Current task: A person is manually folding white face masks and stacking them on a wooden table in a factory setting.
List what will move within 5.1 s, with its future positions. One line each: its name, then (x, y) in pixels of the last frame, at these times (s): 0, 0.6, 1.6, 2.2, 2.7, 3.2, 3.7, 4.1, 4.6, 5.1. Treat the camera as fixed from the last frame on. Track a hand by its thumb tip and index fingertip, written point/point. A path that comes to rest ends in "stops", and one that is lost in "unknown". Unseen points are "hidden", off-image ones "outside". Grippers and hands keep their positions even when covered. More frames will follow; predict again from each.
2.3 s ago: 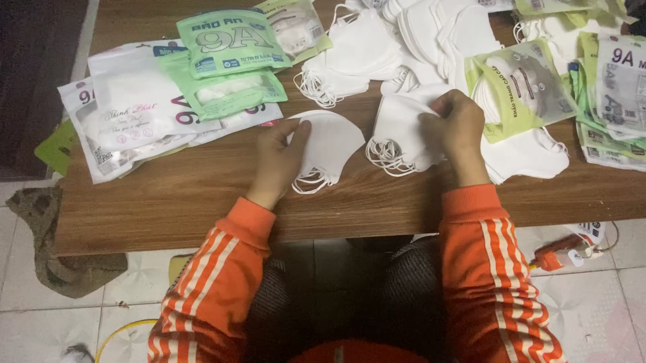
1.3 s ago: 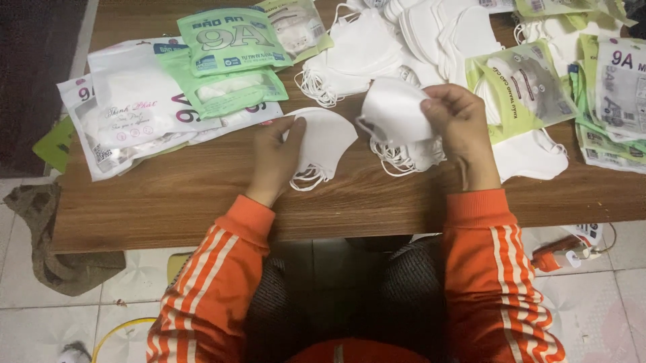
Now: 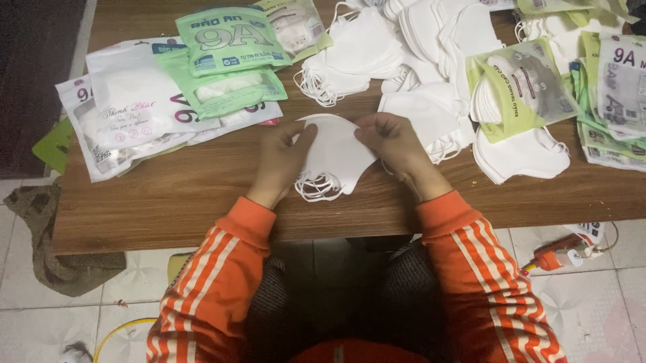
white face mask: hidden (408, 120) (412, 121) (358, 147) (339, 151) (336, 147) (334, 144) (327, 143) hidden hidden
white face mask: hidden hidden hidden hidden hidden hidden (401, 119) (394, 119) (342, 153) (341, 154)
left hand: (314, 123)/(318, 122) (309, 123)/(312, 118) (308, 121)/(312, 118) (310, 121)/(313, 119) (313, 123)/(320, 123) (313, 123)/(313, 119) (313, 124)/(313, 118) (309, 122)/(309, 117) (316, 125)/(318, 123) (329, 130)/(329, 126)
right hand: (349, 136)/(350, 126) (419, 126)/(431, 104) (440, 110)/(444, 99) (368, 130)/(376, 120) (353, 136)/(359, 130) (376, 123)/(375, 115) (415, 123)/(422, 107) (410, 109)/(416, 99) (355, 143)/(357, 136) (351, 143)/(354, 137)

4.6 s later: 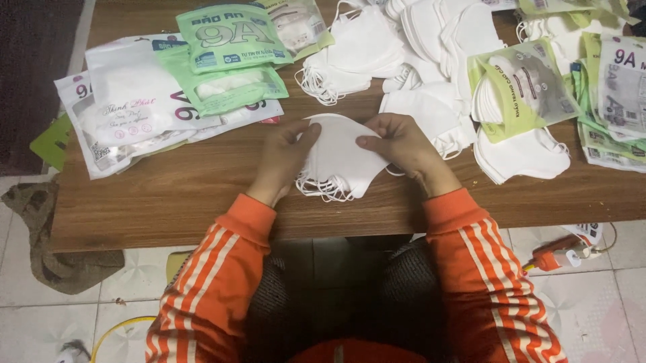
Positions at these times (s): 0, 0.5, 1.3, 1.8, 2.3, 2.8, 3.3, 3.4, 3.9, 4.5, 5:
stack of white face masks: (329, 156) (338, 157) (333, 151) (331, 150) (323, 157) (334, 157) (336, 159) (337, 159) (330, 149) (336, 150) (336, 141)
white face mask: hidden hidden (405, 117) (408, 118) (349, 156) (339, 152) (337, 154) (338, 154) (332, 144) (340, 145) (338, 135)
left hand: (317, 124)/(319, 121) (330, 129)/(329, 124) (319, 126)/(319, 120) (316, 126)/(315, 119) (318, 126)/(319, 120) (317, 127)/(320, 122) (317, 128)/(322, 124) (323, 123)/(328, 122) (315, 127)/(313, 118) (326, 129)/(318, 118) (311, 118)/(311, 110)
right hand: (355, 142)/(357, 135) (352, 142)/(355, 136) (421, 122)/(437, 95) (439, 94)/(442, 89) (360, 129)/(363, 119) (357, 131)/(359, 127) (352, 129)/(355, 125) (353, 129)/(355, 126) (406, 108)/(409, 95) (418, 121)/(434, 101) (423, 117)/(429, 103)

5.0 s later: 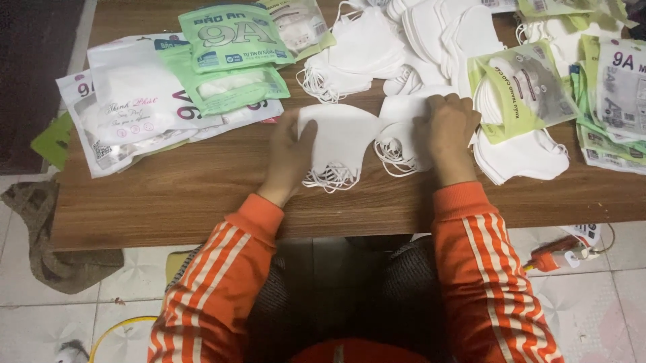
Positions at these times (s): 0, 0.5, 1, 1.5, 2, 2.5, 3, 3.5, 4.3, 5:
stack of white face masks: (337, 142) (334, 145) (331, 151) (335, 147) (336, 148) (335, 147) (322, 148) (333, 152) stops
white face mask: (404, 120) (406, 96) (346, 151) (342, 145) (342, 147) (341, 146) hidden hidden hidden hidden
white face mask: hidden hidden hidden (403, 120) (403, 120) (405, 121) (366, 144) (348, 149) (343, 143) (341, 143)
left hand: (313, 119)/(312, 111) (313, 130)/(323, 118) stops
right hand: (424, 119)/(430, 105) (436, 88)/(443, 84) (358, 135)/(362, 128) (414, 128)/(428, 103) (417, 129)/(431, 96) (427, 106)/(426, 100) (378, 126)/(381, 117) (364, 131)/(366, 127) (420, 121)/(431, 100) (437, 118)/(435, 103)

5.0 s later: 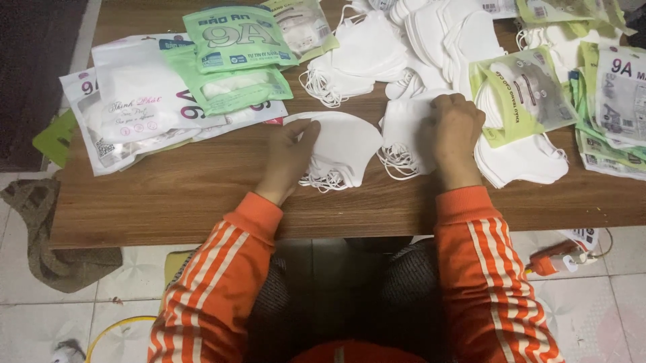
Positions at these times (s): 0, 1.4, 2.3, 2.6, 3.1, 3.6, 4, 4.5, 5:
white face mask: (409, 125) (378, 139) (348, 150) (343, 149) (345, 148) hidden hidden hidden hidden
white face mask: hidden hidden hidden (405, 122) (407, 121) (366, 129) (340, 141) stops
right hand: (438, 122)/(436, 106) (399, 114)/(402, 109) (376, 125)/(374, 119) (423, 125)/(437, 102) (426, 123)/(434, 112) (378, 127)/(383, 98) (354, 140)/(358, 118) (361, 142)/(367, 116) (418, 130)/(431, 98)

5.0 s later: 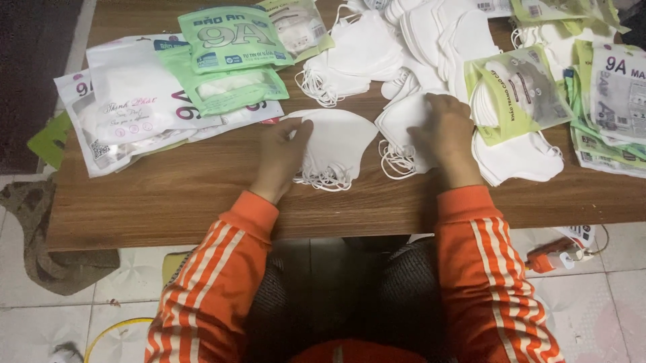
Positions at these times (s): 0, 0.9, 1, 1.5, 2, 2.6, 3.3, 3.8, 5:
stack of white face masks: (333, 146) (330, 148) (332, 146) (327, 154) (334, 148) (298, 92) (305, 107) (310, 119) (320, 123)
white face mask: (405, 122) (409, 119) (413, 110) (345, 134) (341, 143) (298, 82) (305, 100) (314, 116) (323, 119)
bunch of white face masks: hidden hidden hidden hidden hidden (316, 153) (355, 94) (392, 41) (390, 17)
left hand: (310, 120)/(314, 119) (310, 127)/(310, 124) (308, 126)/(308, 124) (307, 120)/(312, 117) (313, 119)/(312, 112) (273, 98)/(272, 81) (293, 98)/(291, 91) (302, 114)/(302, 106) (308, 107)/(310, 105)
right hand: (414, 129)/(427, 98) (441, 94)/(444, 89) (449, 89)/(456, 84) (379, 114)/(383, 113) (347, 128)/(368, 99) (349, 120)/(357, 118) (361, 137)/(374, 109) (394, 115)/(417, 81) (412, 124)/(420, 108)

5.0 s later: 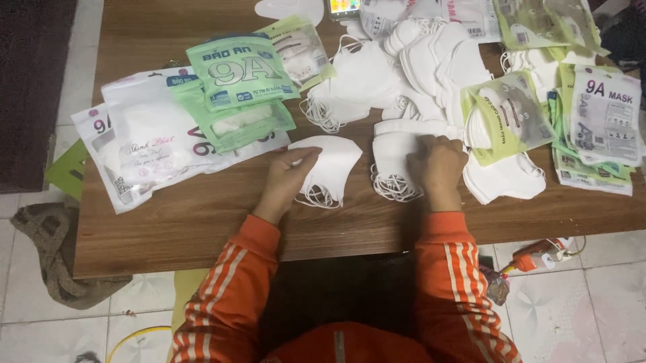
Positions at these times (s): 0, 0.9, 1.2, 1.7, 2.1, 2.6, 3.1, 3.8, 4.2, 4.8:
stack of white face masks: (328, 166) (327, 169) (322, 170) (331, 173) (335, 172) (333, 171) (329, 174) (338, 176) (339, 172) (330, 168)
white face mask: (401, 153) (403, 153) (371, 157) (340, 171) (339, 170) (337, 168) hidden hidden hidden hidden
white face mask: hidden hidden hidden hidden (400, 151) (402, 145) (349, 173) (343, 175) (344, 169) (334, 165)
left hand: (317, 153)/(318, 148) (316, 154)/(316, 152) (320, 150)/(321, 151) (323, 155)/(324, 155) (321, 153)/(323, 154) (315, 152)/(320, 153) (320, 158)/(326, 157) (323, 157)/(328, 160) (318, 154)/(322, 153) (309, 153)/(313, 152)
right hand: (413, 158)/(421, 143) (426, 141)/(429, 129) (400, 145)/(399, 132) (364, 155)/(364, 144) (417, 158)/(425, 141) (428, 138)/(431, 130) (366, 159)/(368, 154) (358, 160)/(360, 156) (410, 158)/(420, 136) (405, 141)/(421, 122)

